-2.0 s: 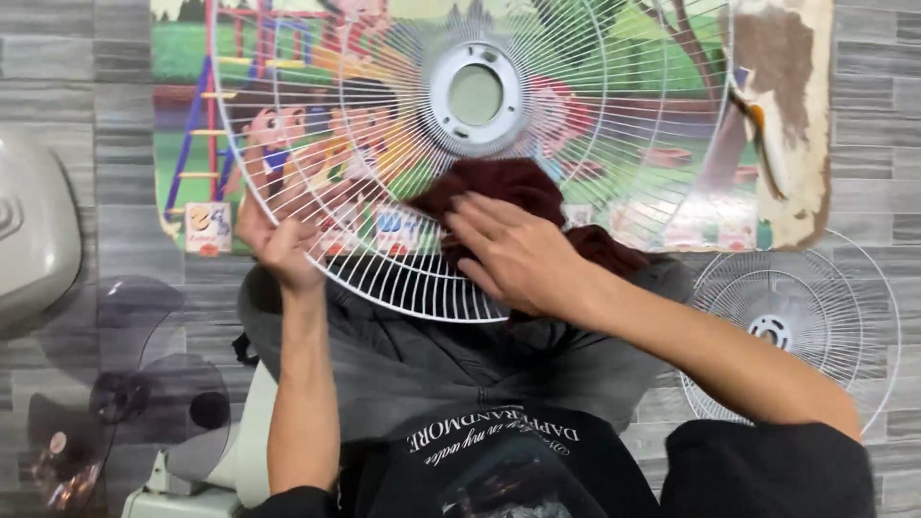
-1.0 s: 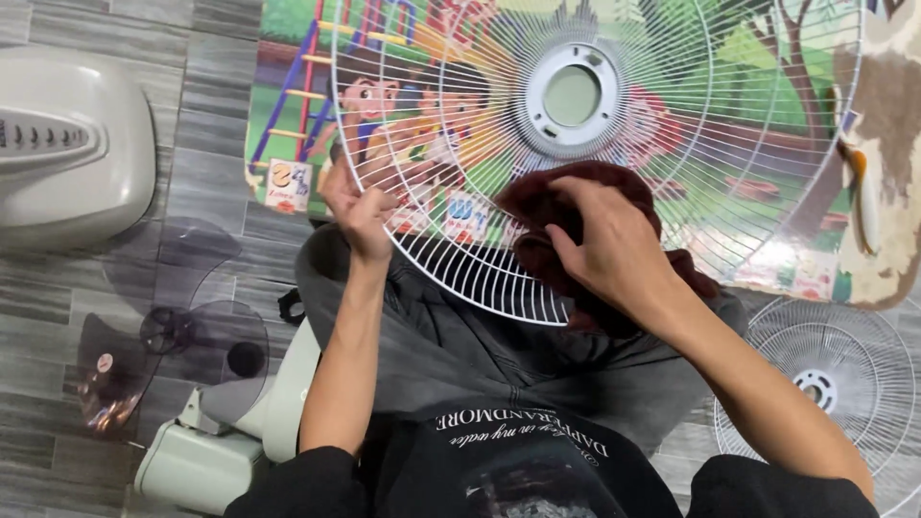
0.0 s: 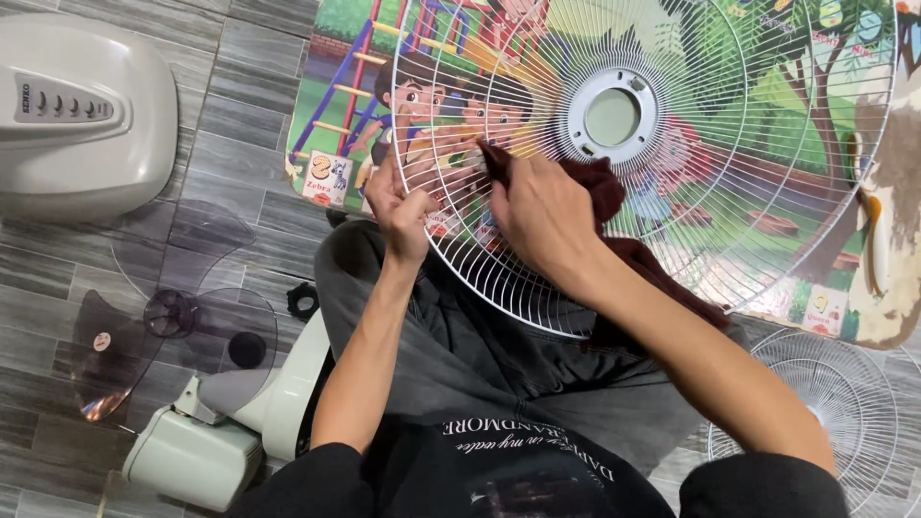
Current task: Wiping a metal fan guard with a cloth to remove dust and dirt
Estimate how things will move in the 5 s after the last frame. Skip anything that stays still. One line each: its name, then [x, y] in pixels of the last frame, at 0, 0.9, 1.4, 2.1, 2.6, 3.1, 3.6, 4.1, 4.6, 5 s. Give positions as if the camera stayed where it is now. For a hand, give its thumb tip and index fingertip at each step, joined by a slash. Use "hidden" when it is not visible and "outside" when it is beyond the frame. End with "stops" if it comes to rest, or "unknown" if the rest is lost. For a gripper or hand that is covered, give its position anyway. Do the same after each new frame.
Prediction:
white wire fan guard: [612, 117] [606, 114] [609, 119] [616, 120] [620, 121] [621, 127] [617, 125] [608, 120] [604, 125] [616, 138]
dark maroon cloth: [597, 237] [580, 205] [547, 191] [598, 217] [608, 252] [656, 286] [675, 257] [632, 225] [638, 222] [639, 263]
left hand: [429, 205]/[407, 123] [427, 203]/[413, 118] [426, 206]/[412, 118] [433, 209]/[426, 135] [433, 204]/[421, 132] [437, 206]/[436, 141] [420, 208]/[417, 123] [423, 201]/[414, 115] [415, 204]/[407, 117] [420, 207]/[421, 126]
right hand: [497, 188]/[518, 181] [485, 132]/[500, 149] [508, 36]/[523, 46] [486, 119]/[502, 119] [527, 217]/[542, 215] [680, 233]/[706, 231] [743, 98]/[755, 104] outside [709, 12]/[714, 16] [740, 169]/[752, 180]

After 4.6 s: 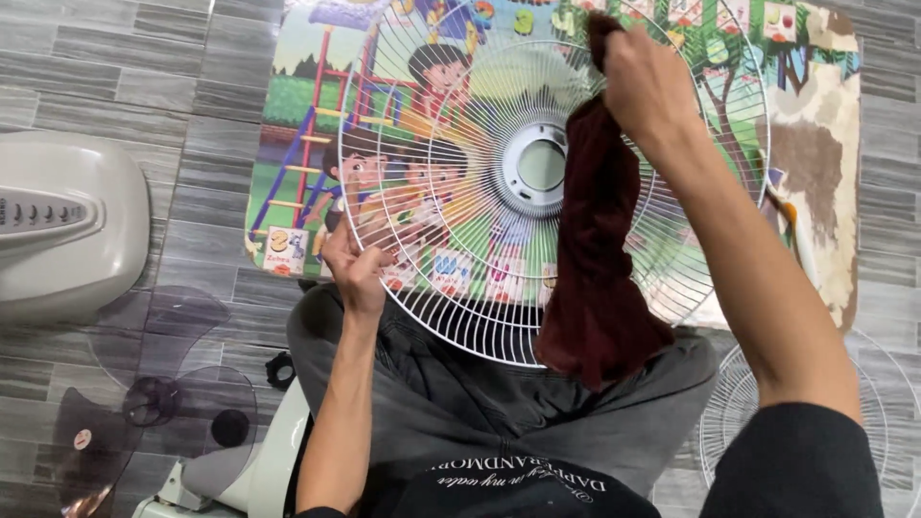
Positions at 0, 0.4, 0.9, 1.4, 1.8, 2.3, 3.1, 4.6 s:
white wire fan guard: [541, 165] [555, 175] [560, 159] [556, 167] [548, 165] [540, 158] [547, 159] [537, 184]
dark maroon cloth: [597, 245] [603, 283] [569, 267] [565, 267] [620, 267] [580, 234] [503, 278] [698, 296]
left hand: [380, 260]/[362, 184] [385, 263]/[375, 190] [386, 267]/[381, 206] [377, 265]/[352, 206] [373, 260]/[352, 187] [372, 269]/[348, 187] [374, 264]/[347, 184] [387, 294]/[343, 213]
right hand: [619, 54]/[624, 57] [676, 185]/[690, 193] [586, 130]/[581, 109] [534, 282]/[513, 236] [610, 170]/[638, 124] [521, 140]/[519, 91] [467, 280]/[459, 226] [795, 287]/[793, 246]

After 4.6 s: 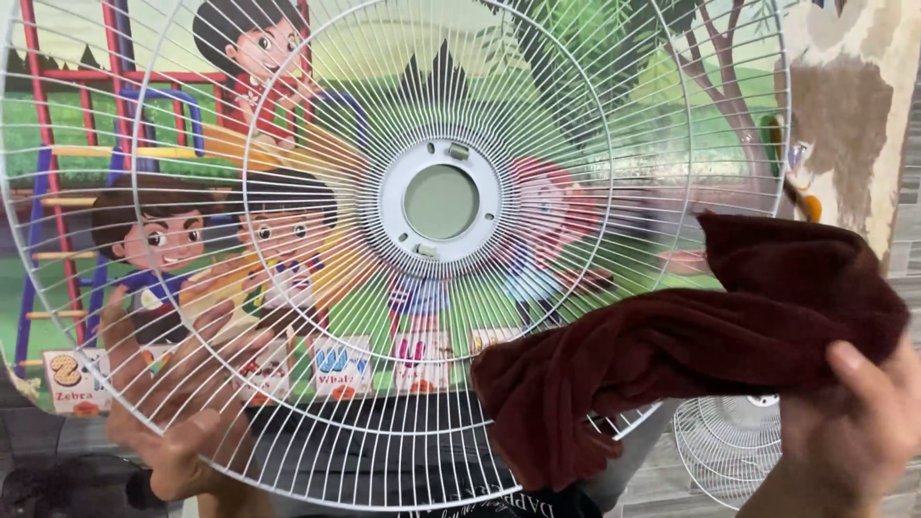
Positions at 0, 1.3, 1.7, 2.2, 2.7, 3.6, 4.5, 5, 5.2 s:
white wire fan guard: [440, 201] [438, 188] [454, 207] [456, 204] [457, 202] [431, 205] [442, 223] [440, 217] [439, 213]
dark maroon cloth: [691, 338] [545, 260] [556, 297] [552, 316] [559, 306] [515, 233] [520, 262] stops
left hand: [213, 433]/[111, 296] [215, 411]/[116, 290] [212, 410]/[133, 285] [211, 403]/[152, 279] [205, 393]/[164, 296] [242, 398]/[133, 277] [241, 410]/[152, 289] [248, 410]/[139, 287] [243, 405]/[139, 289]
right hand: [843, 361]/[853, 276] [558, 124]/[569, 79] [603, 195]/[618, 166] [603, 233]/[623, 207] [600, 174]/[618, 159] [317, 93]/[340, 76] [438, 48]/[445, 3] [479, 47]/outside [519, 53]/[531, 38]

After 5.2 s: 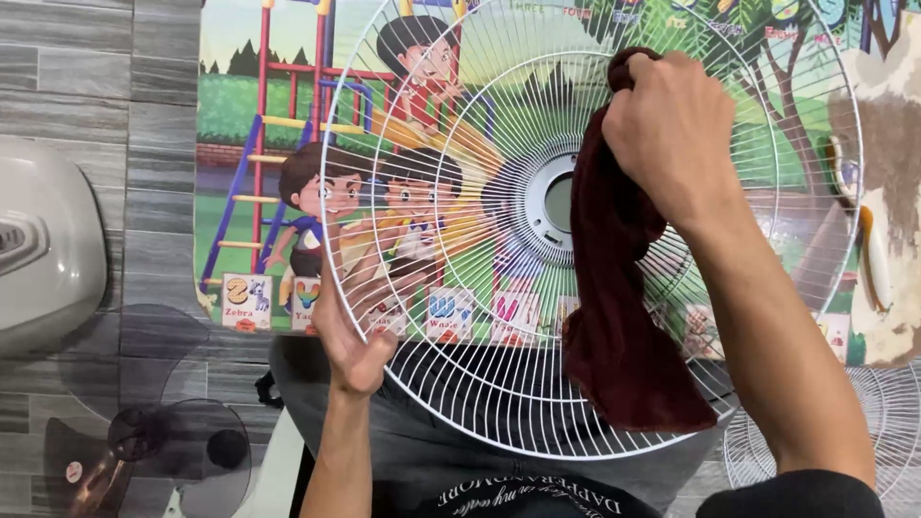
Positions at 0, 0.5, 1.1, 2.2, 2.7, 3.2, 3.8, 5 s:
left hand: [391, 340]/[342, 234] [391, 343]/[360, 247] [392, 347]/[346, 249] [395, 351]/[335, 253] [398, 344]/[347, 247] [391, 348]/[347, 247] [395, 354]/[352, 255] [395, 362]/[338, 262]
right hand: [635, 96]/[641, 87] [541, 106]/[536, 64] [554, 106]/[559, 49] [571, 105]/[545, 56] [612, 111]/[620, 71] [615, 117]/[609, 86] [606, 114]/[608, 92] [600, 126]/[600, 60]

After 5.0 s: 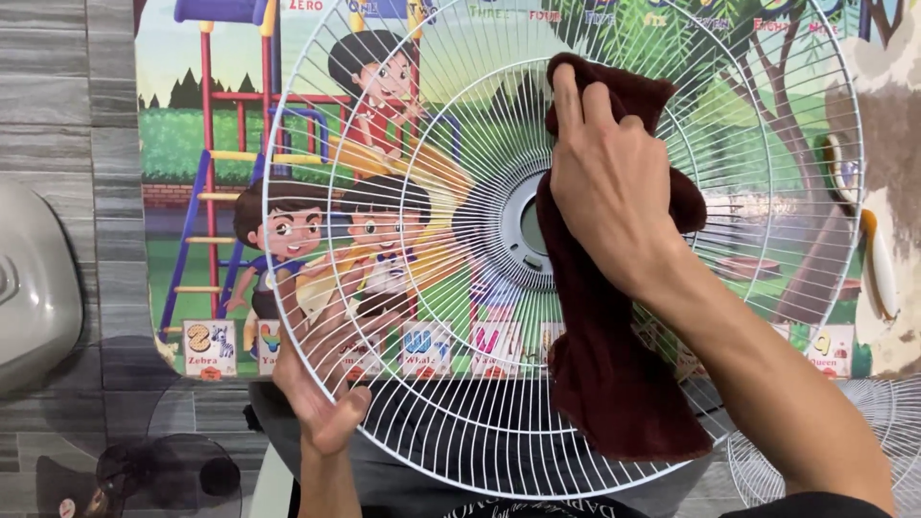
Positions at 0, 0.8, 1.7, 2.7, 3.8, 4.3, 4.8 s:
white wire fan guard: [550, 223] [552, 226] [549, 226] [548, 226] hidden hidden [607, 238]
right hand: [581, 132]/[577, 57] [571, 131]/[565, 53] [574, 128]/[568, 57] [581, 144]/[561, 87] unknown

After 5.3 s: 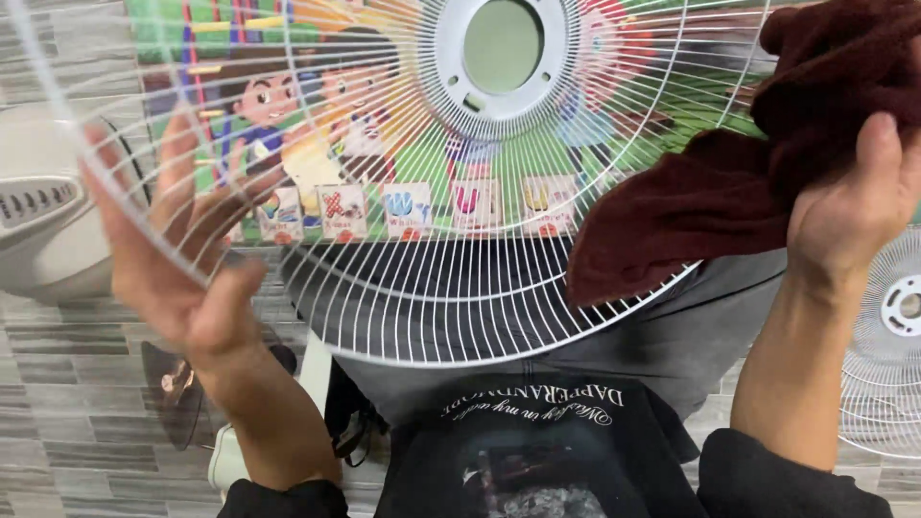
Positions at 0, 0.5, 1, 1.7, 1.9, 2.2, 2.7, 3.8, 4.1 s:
white wire fan guard: [502, 48] [486, 40] [456, 21] [386, 22] [383, 28] [381, 25] [358, 26] [412, 23] [404, 30]
dark maroon cloth: [755, 173] [744, 161] [654, 163] [443, 180] [441, 189] [460, 192] [377, 129] [357, 108] [368, 163]
left hand: [262, 254]/[89, 162] [222, 160]/[148, 100] [228, 186]/[173, 144] [216, 199]/[158, 160] [219, 202]/[156, 165] [218, 200]/[157, 164] [222, 202]/[153, 166] [242, 210]/[178, 184] [242, 215]/[182, 192]
right hand: [869, 120]/[911, 42] [845, 115]/[888, 29] [529, 243]/[471, 198] [324, 267]/[280, 205] [357, 278]/[313, 220] [381, 295]/[338, 240] outside [197, 110]/[135, 23] [306, 239]/[266, 192]

